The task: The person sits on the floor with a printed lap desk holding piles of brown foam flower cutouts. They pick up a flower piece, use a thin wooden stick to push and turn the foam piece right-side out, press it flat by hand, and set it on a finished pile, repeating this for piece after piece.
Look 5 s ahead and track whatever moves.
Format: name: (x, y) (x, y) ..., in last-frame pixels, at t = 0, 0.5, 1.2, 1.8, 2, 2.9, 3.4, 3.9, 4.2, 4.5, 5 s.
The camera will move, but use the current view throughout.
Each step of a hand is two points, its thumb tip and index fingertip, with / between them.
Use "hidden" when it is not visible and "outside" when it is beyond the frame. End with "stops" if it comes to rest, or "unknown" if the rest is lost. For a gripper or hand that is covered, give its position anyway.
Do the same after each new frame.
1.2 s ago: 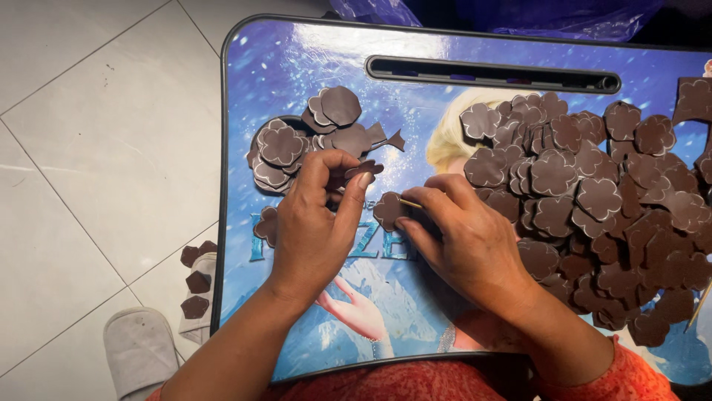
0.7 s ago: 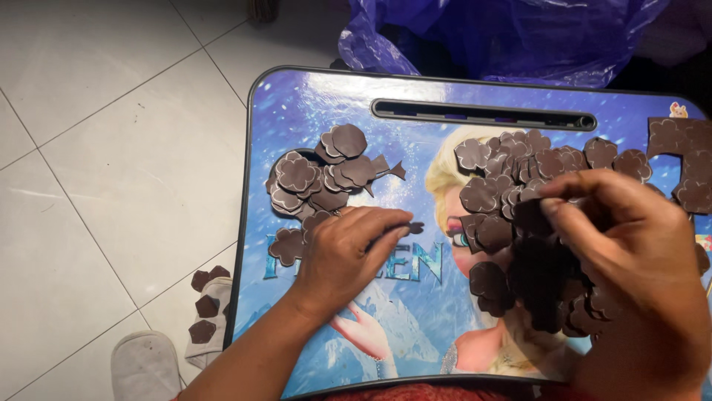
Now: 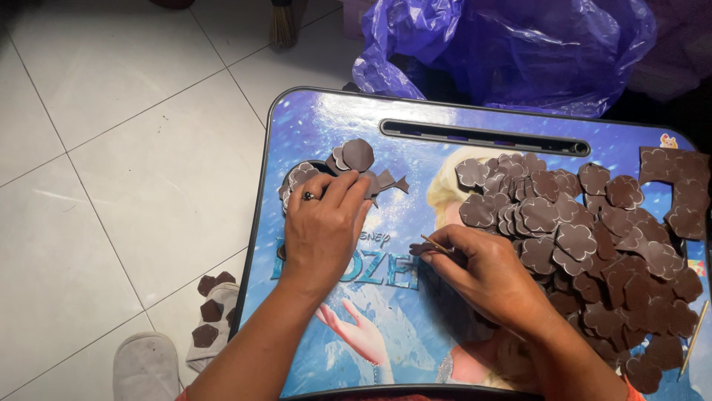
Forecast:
thin wooden stick: (435, 244) (460, 226) (476, 216) (459, 238) (452, 243) (442, 248) (442, 249) (442, 248) (439, 249) (475, 238) (451, 255)
small five-petal flower template: (423, 250) (441, 231) (456, 223) (434, 253) (425, 259) (423, 266) stops
brown foam cutout: (365, 185) (358, 204) (416, 248) (420, 261) stops
left hand: (370, 204)/(367, 177) (358, 213)/(366, 207) (425, 274)/(420, 199) (410, 280)/(404, 251) (410, 280)/(403, 252) (403, 270)/(405, 254) (407, 266)/(406, 254) (403, 263)/(406, 255) (415, 270)/(405, 255) stops
right hand: (431, 258)/(430, 248) (451, 240)/(450, 230) (466, 227)/(461, 217) (452, 253)/(447, 244) (441, 264)/(435, 245) (433, 262)/(434, 247) (433, 264)/(432, 247) (434, 262)/(433, 245) (429, 261)/(430, 245) (461, 253)/(459, 238) (447, 274)/(444, 254)

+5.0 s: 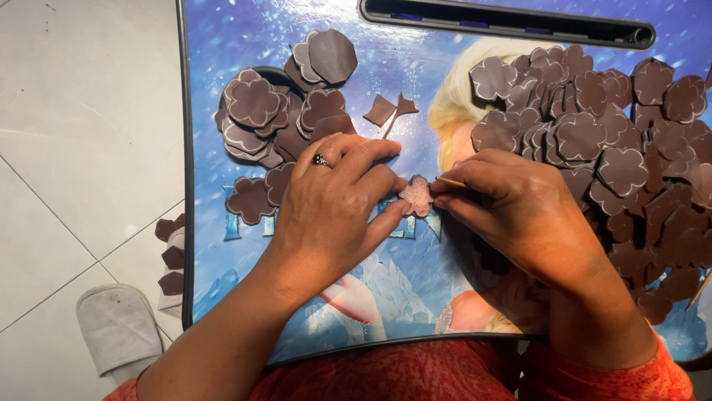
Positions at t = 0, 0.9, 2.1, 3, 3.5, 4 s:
thin wooden stick: (451, 182) (451, 173) (444, 187) (444, 195) (449, 173) (440, 182)
left hand: (402, 205)/(392, 187) (399, 206)/(397, 184) (398, 214)/(398, 184) (399, 213)/(397, 186) (391, 207)/(399, 180) (404, 221)/(401, 184)
right hand: (444, 204)/(442, 181) (438, 203)/(440, 175) (440, 221)/(439, 180) (432, 218)/(442, 188) (437, 195)/(423, 175) (432, 199)/(423, 178)

